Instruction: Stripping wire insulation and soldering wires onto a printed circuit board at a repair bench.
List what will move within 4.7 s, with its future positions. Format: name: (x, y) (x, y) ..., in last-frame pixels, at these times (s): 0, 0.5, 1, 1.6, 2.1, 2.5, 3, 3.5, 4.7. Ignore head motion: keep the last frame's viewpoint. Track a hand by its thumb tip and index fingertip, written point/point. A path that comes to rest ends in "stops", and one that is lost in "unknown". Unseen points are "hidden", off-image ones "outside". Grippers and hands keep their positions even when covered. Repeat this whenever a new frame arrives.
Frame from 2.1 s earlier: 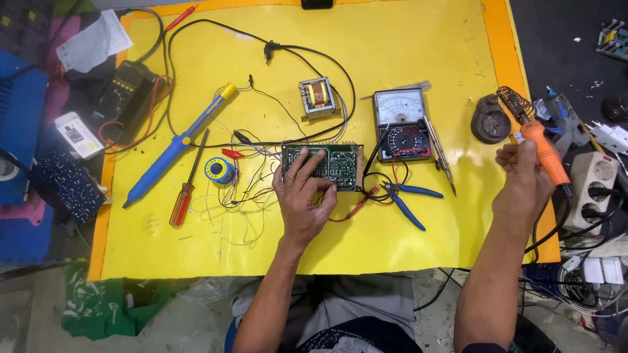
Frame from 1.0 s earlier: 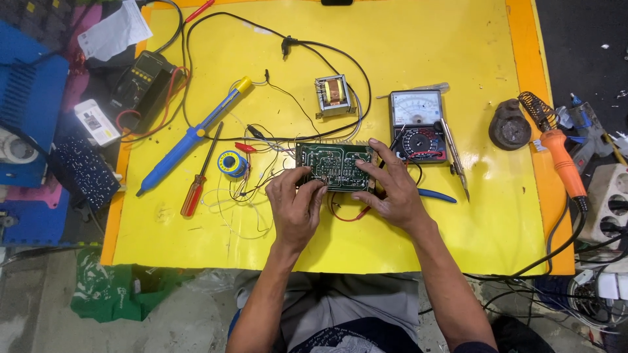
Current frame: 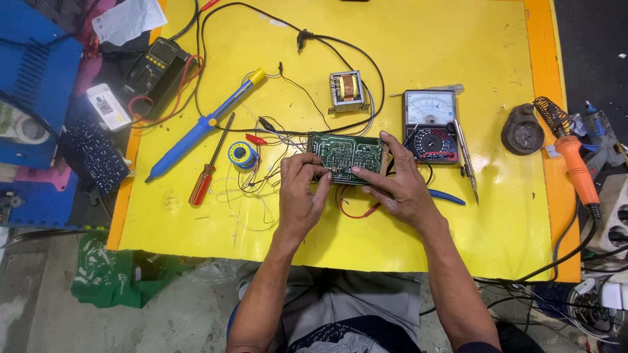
green printed circuit board: (345, 159) (345, 156) (347, 148) (346, 147) (348, 149) (343, 158) (334, 165) (334, 165) (331, 190)
left hand: (328, 173)/(326, 177) (327, 172)/(326, 174) (329, 163)/(326, 164) (328, 160)/(327, 162) (326, 157)/(325, 158) (320, 150)/(319, 149) (312, 143)/(309, 132) (330, 196)/(307, 179) (315, 182)/(316, 175)
right hand: (361, 187)/(353, 173) (363, 186)/(349, 176) (365, 176)/(359, 151) (366, 174)/(354, 158) (353, 179)/(364, 138) (353, 174)/(369, 145) (337, 192)/(361, 177) (339, 141)/(341, 122) (332, 163)/(334, 160)

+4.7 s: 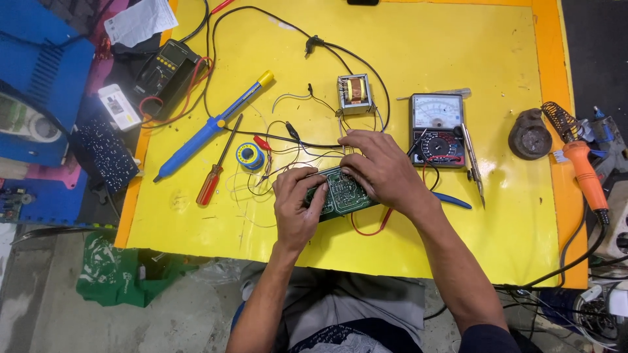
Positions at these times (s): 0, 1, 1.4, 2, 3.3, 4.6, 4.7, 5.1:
left hand: (324, 185)/(325, 177) (327, 189)/(321, 175) (325, 192)/(305, 171) (324, 192)/(323, 182) (300, 186)/(308, 175) (295, 190)/(301, 178) (296, 189)/(301, 175) (314, 176)/(321, 169)
right hand: (341, 166)/(343, 163) (347, 174)/(352, 175) (347, 175)/(352, 176) stops

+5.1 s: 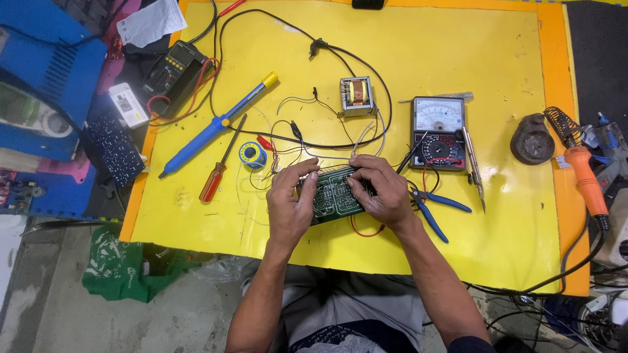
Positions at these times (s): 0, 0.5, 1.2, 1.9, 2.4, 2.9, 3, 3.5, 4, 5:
green printed circuit board: (334, 194) (340, 193) (344, 184) (346, 193) (346, 189) (345, 186) (344, 186) (345, 190) (345, 195) (346, 195)
blue-handled wire cutters: (433, 204) (433, 204) (430, 203) (432, 217) (462, 197) (447, 216) (455, 213) (402, 255) (361, 218) (360, 209)
red multimeter probe with lead: (381, 228) (381, 228) (381, 228) (394, 225) (400, 215) stops
left hand: (313, 174)/(319, 167) (340, 182)/(339, 179) (331, 172)/(332, 170) (336, 184)/(335, 181) (334, 178)/(333, 176) (331, 175)/(330, 174) (331, 176)/(330, 174) (332, 181)/(331, 178) (338, 189)/(337, 187) (340, 189)/(337, 190)
right hand: (348, 178)/(353, 177) (348, 178)/(352, 177) (428, 200)/(441, 191) (439, 229)/(427, 202) (455, 208)/(462, 176) (438, 228)/(441, 198) (447, 226)/(451, 194) (389, 264)/(390, 250) (350, 217)/(349, 232) (351, 206)/(353, 230)

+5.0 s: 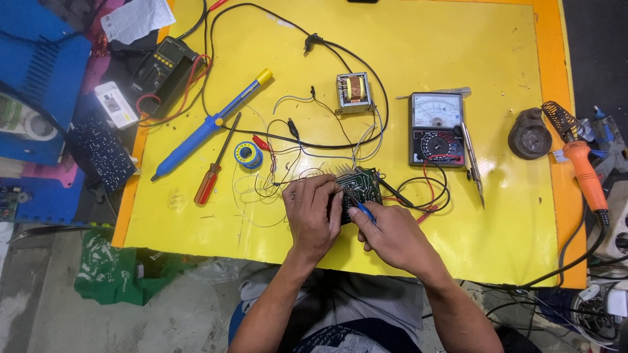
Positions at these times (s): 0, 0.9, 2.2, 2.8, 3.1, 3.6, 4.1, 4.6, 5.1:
green printed circuit board: (348, 196) (349, 195) (349, 195) (345, 194) (338, 184) (333, 184) stops
blue-handled wire cutters: (363, 210) (365, 209) (363, 209) (381, 205) (360, 190) (346, 167) (350, 183) stops
left hand: (342, 190)/(339, 191) (342, 190)/(339, 189) (342, 190)/(339, 189) (336, 188)/(336, 187) (328, 177)/(329, 176) (326, 175)/(327, 174) (319, 175)/(322, 174) stops
right hand: (353, 207)/(355, 230) (356, 205)/(361, 225) (354, 209)/(362, 223) (367, 203)/(368, 218) (350, 186)/(348, 176) (338, 172)/(340, 162) (336, 190)/(337, 166) stops

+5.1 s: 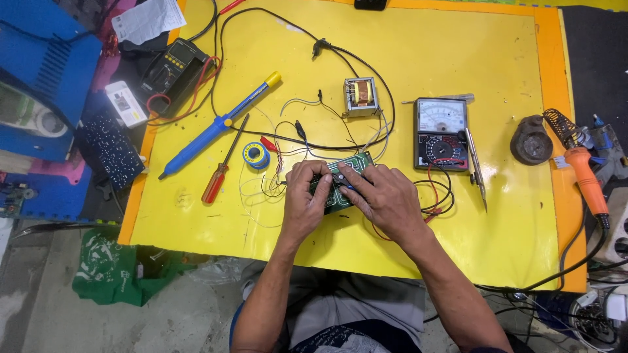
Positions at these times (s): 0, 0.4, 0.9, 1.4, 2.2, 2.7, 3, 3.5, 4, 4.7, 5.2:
green printed circuit board: (339, 182) (339, 183) (339, 184) (341, 184) (346, 186) (342, 190) (341, 190) (344, 190) (348, 189) (351, 189) (345, 189)
blue-handled wire cutters: (354, 183) (357, 181) (356, 181) (355, 193) (342, 201) (355, 182) (356, 181) (352, 194) (344, 200) (421, 191) (427, 194)
left hand: (327, 175)/(329, 177) (325, 174)/(330, 174) (326, 174)/(330, 175) (334, 179)/(330, 180) (327, 179)/(327, 180) (324, 178)/(328, 176) (327, 178)/(331, 175) (333, 178)/(332, 180) (330, 177)/(330, 181) (340, 176)/(342, 175) (335, 168)/(336, 166)
right hand: (344, 191)/(342, 171) (342, 186)/(338, 164) (346, 187)/(339, 166) (344, 195)/(340, 177) (335, 198)/(340, 176) (341, 190)/(335, 167) (346, 188)/(337, 166) (341, 197)/(340, 177) (337, 196)/(342, 174) (407, 188)/(426, 169) (359, 197)/(368, 170)

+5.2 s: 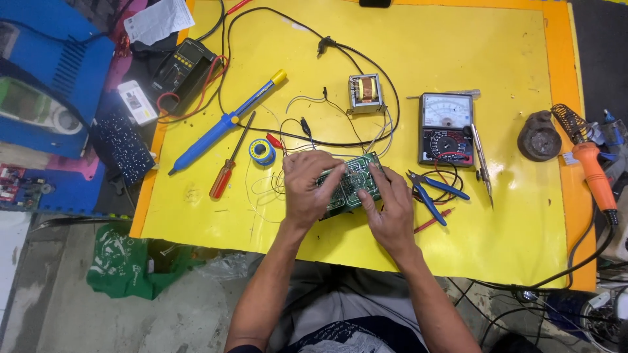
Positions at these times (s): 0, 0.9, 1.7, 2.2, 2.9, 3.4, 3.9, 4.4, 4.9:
orange soldering iron: (596, 174) (596, 174) (596, 174) (596, 174) (596, 174) (596, 174) (599, 173) (526, 211) (436, 196)
thin solder wire strand: (266, 203) (264, 195) (268, 210) (285, 189) (299, 182) (342, 169) (331, 174) (341, 174) (342, 181)
left hand: (338, 163)/(339, 162) (289, 207)/(279, 202) (261, 222)/(260, 219) (289, 190)/(293, 186) (300, 183)/(306, 182) (352, 190)/(348, 164) (326, 180)/(324, 178) (337, 181)/(334, 185) (337, 188)/(337, 187)
right hand: (362, 192)/(371, 166) (342, 199)/(341, 192) (336, 177)/(339, 174) (345, 167)/(346, 168) (357, 171)/(348, 160) (357, 178)/(355, 178) (596, 167)/(600, 154) (506, 194)/(507, 190) (432, 189)/(423, 186)

